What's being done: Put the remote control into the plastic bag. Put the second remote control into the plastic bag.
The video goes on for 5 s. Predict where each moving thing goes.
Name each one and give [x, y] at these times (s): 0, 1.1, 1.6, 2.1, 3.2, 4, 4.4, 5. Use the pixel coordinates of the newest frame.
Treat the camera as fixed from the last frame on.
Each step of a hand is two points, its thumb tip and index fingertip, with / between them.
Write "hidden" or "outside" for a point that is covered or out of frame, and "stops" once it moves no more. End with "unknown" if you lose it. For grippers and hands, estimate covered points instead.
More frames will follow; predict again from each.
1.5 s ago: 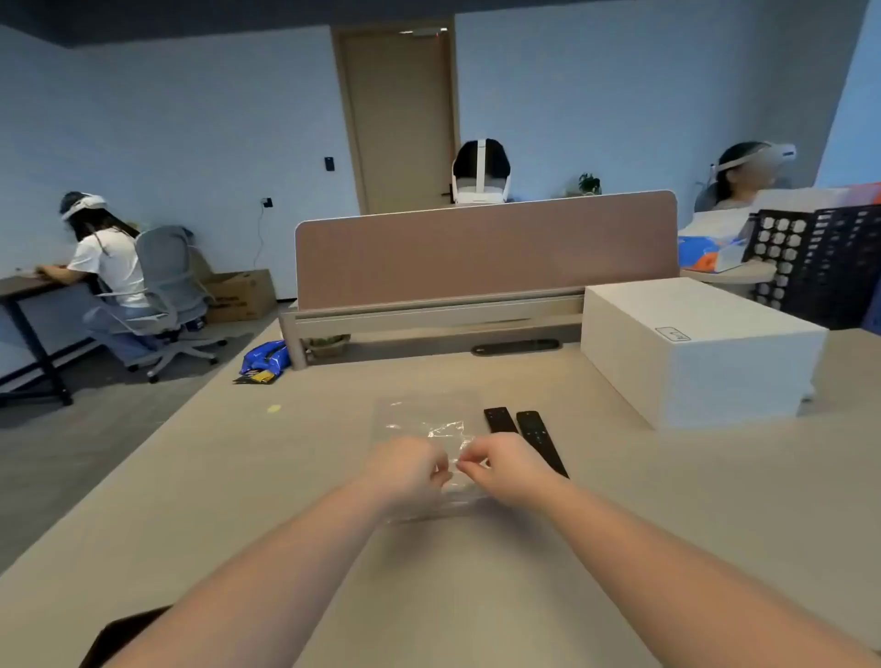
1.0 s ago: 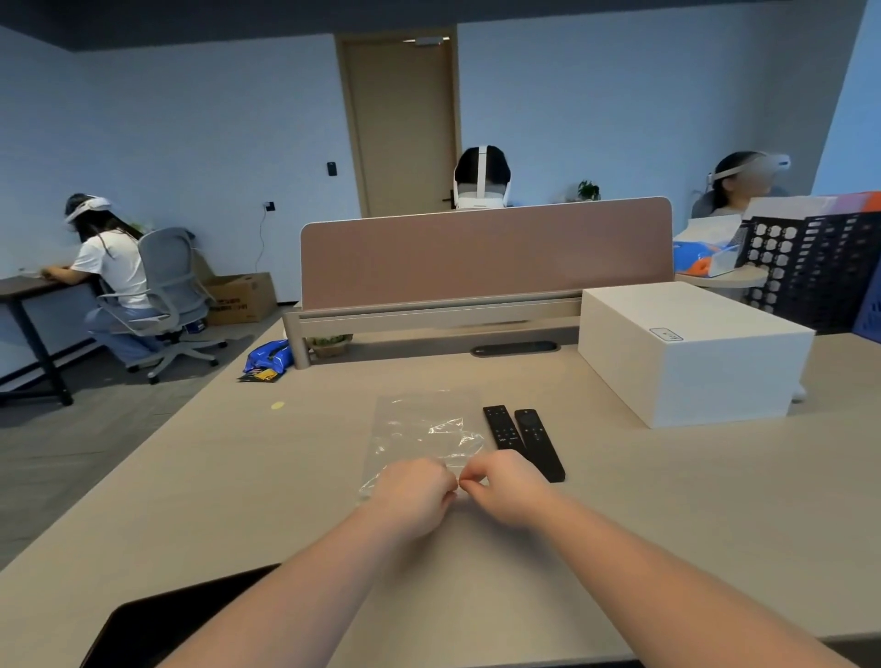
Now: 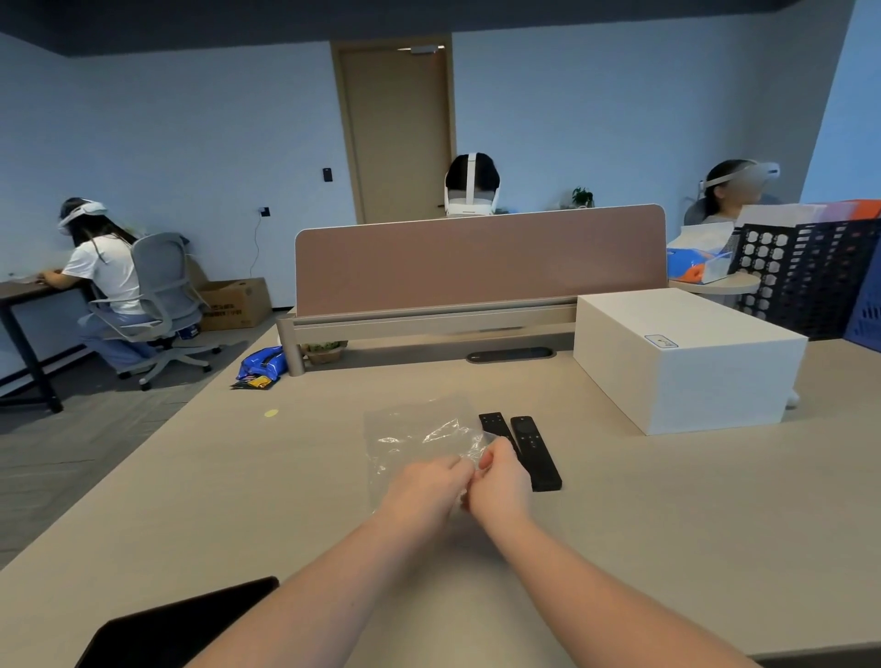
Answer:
clear plastic zip bag: [424, 446] [432, 455] [429, 451] [424, 445] [438, 434] [433, 434] [434, 431] [436, 446]
black remote control: [497, 431] [497, 431] [496, 436] [503, 433] [459, 468] [414, 432] [413, 422] [413, 422]
left hand: [435, 488]/[455, 472] [389, 436]/[384, 440] [395, 449]/[397, 451] [400, 443]/[403, 446] [434, 450]/[440, 448] [425, 449]/[429, 449] stops
right hand: [485, 481]/[479, 468] [506, 450]/[513, 461] [504, 470]/[513, 461] [523, 449]/[533, 454] [463, 481]/[473, 482] [438, 477]/[431, 482] [456, 480]/[442, 478] [543, 460]/[545, 456]

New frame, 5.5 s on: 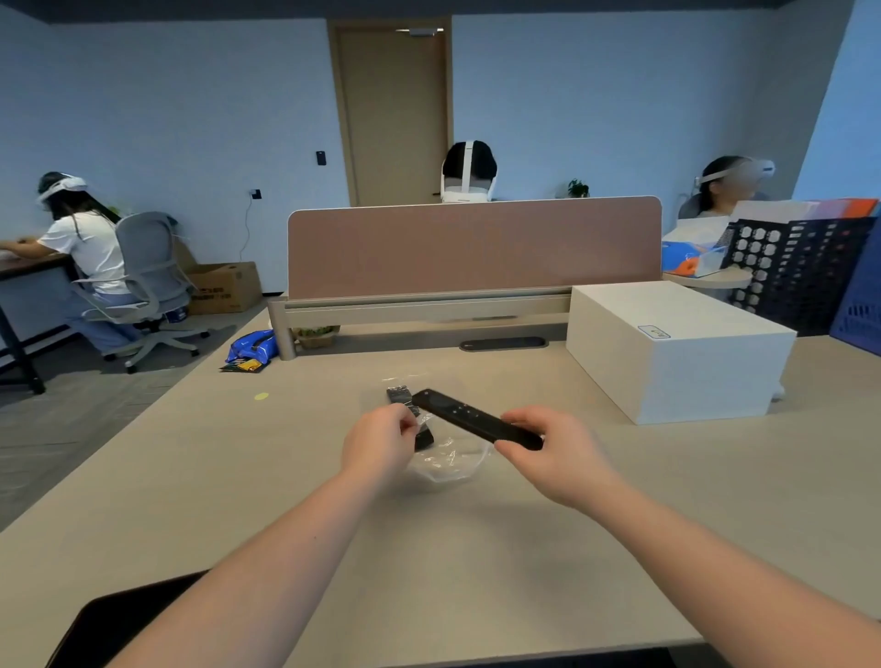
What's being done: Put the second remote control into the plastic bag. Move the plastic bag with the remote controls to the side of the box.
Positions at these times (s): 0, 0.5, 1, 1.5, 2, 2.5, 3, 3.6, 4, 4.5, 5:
clear plastic zip bag: [438, 434] [426, 428] [427, 422] [425, 422] [425, 421] [432, 429] [430, 426] stops
black remote control: [410, 416] [410, 416] [410, 416] [410, 416] [410, 416] [410, 416] [404, 411] [397, 409] stops
black remote control: [476, 420] [458, 437] [446, 429] [443, 426] [431, 409] [433, 409] [431, 412] [424, 406] stops
left hand: [411, 422]/[416, 425] [426, 417]/[430, 420] [421, 421]/[424, 425] [416, 418]/[418, 422] [414, 423]/[414, 426] [394, 457]/[383, 471] [352, 489]/[361, 474] [369, 473]/[374, 469] [379, 458]/[377, 464] [374, 459]/[375, 469] [369, 465]/[374, 475]
right hand: [501, 438]/[495, 418] [470, 452]/[478, 443] [452, 444]/[458, 442] [456, 460]/[447, 443] [463, 439]/[456, 439] [517, 449]/[491, 434] [533, 434]/[528, 443] [395, 464]/[392, 451] [395, 469]/[398, 472] [388, 467]/[393, 472] [387, 474]/[393, 482]

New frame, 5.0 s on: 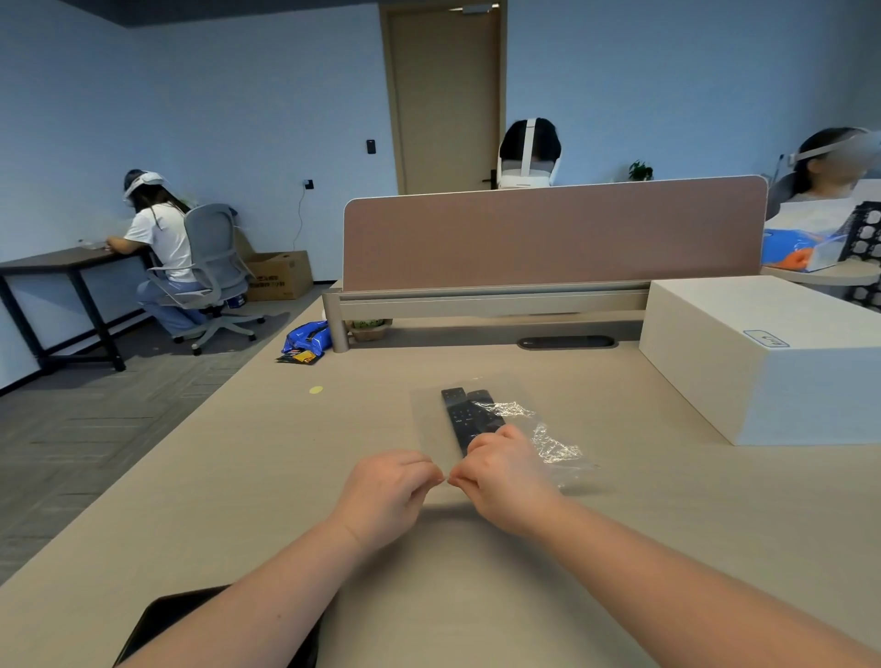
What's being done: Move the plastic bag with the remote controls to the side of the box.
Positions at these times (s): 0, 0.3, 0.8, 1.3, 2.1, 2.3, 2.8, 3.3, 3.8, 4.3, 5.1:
clear plastic zip bag: [496, 430] [495, 430] [493, 430] [494, 430] [484, 435] [487, 439] [490, 444] [497, 437] [576, 406] [614, 388] [615, 394]
black remote control: [460, 419] [459, 419] [459, 421] [459, 421] [464, 424] [467, 425] [469, 426] [475, 419] [561, 388] [606, 369] [610, 373]
black remote control: [487, 415] [487, 415] [488, 418] [488, 416] [494, 423] [497, 424] [498, 424] [503, 422] [586, 394] [629, 376] [633, 376]
left hand: [431, 477]/[436, 487] [429, 480]/[436, 489] [432, 479]/[437, 486] [442, 481]/[441, 491] [449, 484]/[447, 495] [446, 496]/[445, 506] [455, 459]/[448, 458] [495, 462]/[471, 443] [570, 419]/[552, 409] [608, 397]/[595, 391] [594, 396]/[577, 386]
right hand: [450, 488]/[456, 496] [462, 495]/[459, 501] [471, 509]/[477, 505] [478, 512]/[471, 507] [582, 501]/[563, 501] [603, 508]/[585, 503] [601, 484]/[562, 460] [557, 453]/[545, 419] [653, 423]/[635, 398] [687, 408]/[676, 399] [699, 420]/[690, 418]

